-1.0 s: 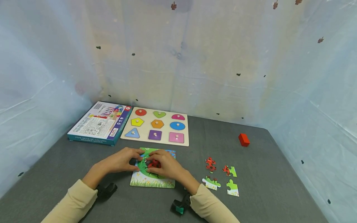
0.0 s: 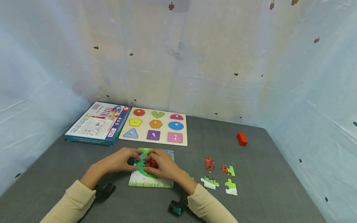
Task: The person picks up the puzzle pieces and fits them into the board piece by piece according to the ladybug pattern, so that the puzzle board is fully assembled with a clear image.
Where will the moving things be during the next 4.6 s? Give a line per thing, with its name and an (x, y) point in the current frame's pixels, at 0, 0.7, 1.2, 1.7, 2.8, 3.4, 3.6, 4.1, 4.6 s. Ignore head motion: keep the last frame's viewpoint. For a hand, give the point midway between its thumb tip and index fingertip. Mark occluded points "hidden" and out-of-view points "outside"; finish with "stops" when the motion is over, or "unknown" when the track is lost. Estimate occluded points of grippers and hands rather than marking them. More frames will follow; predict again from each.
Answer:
left hand: (136, 167) (137, 168) (137, 169) (144, 168) (144, 167) unknown
right hand: (142, 166) (143, 168) (143, 167) (143, 164) (163, 160) (189, 158) (196, 158) (203, 162) (205, 165)

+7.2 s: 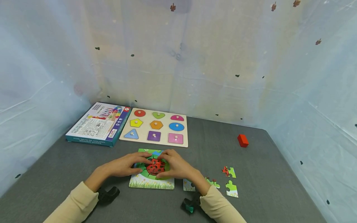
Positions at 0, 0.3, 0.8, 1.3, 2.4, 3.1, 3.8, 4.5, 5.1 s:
right hand: (154, 170) (154, 169) (152, 169) (149, 169) (150, 169) (151, 170) (151, 170) (155, 166) (183, 155)

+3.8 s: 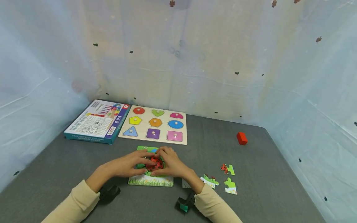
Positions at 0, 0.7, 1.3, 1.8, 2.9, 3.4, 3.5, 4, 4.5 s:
red and green edge puzzle piece: (228, 168) (228, 168) (228, 168) (228, 168) (228, 168) (228, 169) (228, 169) (228, 169) (209, 163)
left hand: (148, 169) (148, 170) (147, 170) (147, 175) stops
right hand: (150, 168) (154, 164) (182, 152) (209, 154) (225, 167) (224, 170) (224, 171) (223, 171) (205, 165)

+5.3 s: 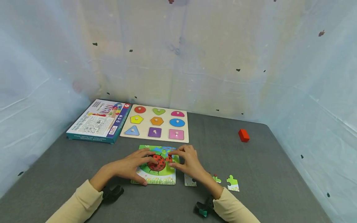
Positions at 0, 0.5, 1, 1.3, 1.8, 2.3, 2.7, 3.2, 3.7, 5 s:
left hand: (150, 173) (150, 174) (150, 173) (151, 173) (151, 173) (151, 174) (149, 173) (142, 169) stops
right hand: (167, 161) (161, 164) (160, 164) (160, 165) (162, 160) (162, 160) (162, 160) (162, 160) (166, 160) (187, 179)

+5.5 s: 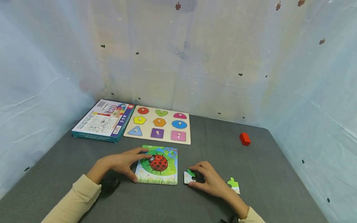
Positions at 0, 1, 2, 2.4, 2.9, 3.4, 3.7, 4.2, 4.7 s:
white and dark green corner puzzle piece: (190, 177) (155, 166) (145, 172) stops
left hand: (143, 168) (143, 168) (146, 166) (145, 167) (145, 167) (145, 167) (145, 166) (147, 167) (148, 163)
right hand: (186, 178) (152, 167) (145, 172) (144, 173) (143, 174) (142, 173) (142, 172) (142, 171) (146, 170)

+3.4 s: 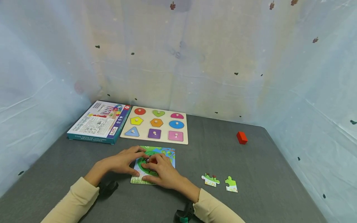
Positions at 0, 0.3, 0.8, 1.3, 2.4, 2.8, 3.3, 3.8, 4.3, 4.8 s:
green and white puzzle piece with ladybug legs: (210, 180) (210, 180) (210, 180) (210, 180) (210, 180) (210, 180) (210, 180) (211, 180) (203, 176) (179, 174)
right hand: (139, 174) (139, 173) (139, 172) (143, 171) (195, 166) (203, 173) (206, 180) (206, 181) (197, 177) (173, 175)

